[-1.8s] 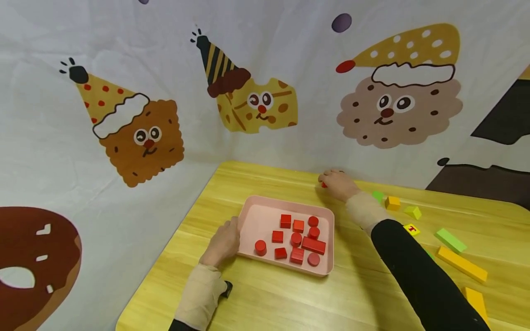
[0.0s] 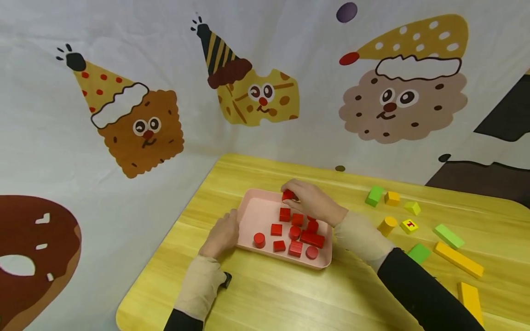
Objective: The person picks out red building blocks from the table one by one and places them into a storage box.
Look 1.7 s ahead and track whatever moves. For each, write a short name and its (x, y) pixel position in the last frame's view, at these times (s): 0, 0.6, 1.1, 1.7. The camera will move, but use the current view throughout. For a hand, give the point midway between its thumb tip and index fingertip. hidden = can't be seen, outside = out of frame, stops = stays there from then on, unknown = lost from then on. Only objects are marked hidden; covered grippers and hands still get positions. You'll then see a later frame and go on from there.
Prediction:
small red block: (288, 196) (269, 204) (263, 213) (264, 217)
right hand: (286, 199) (266, 208) (261, 217) (261, 220)

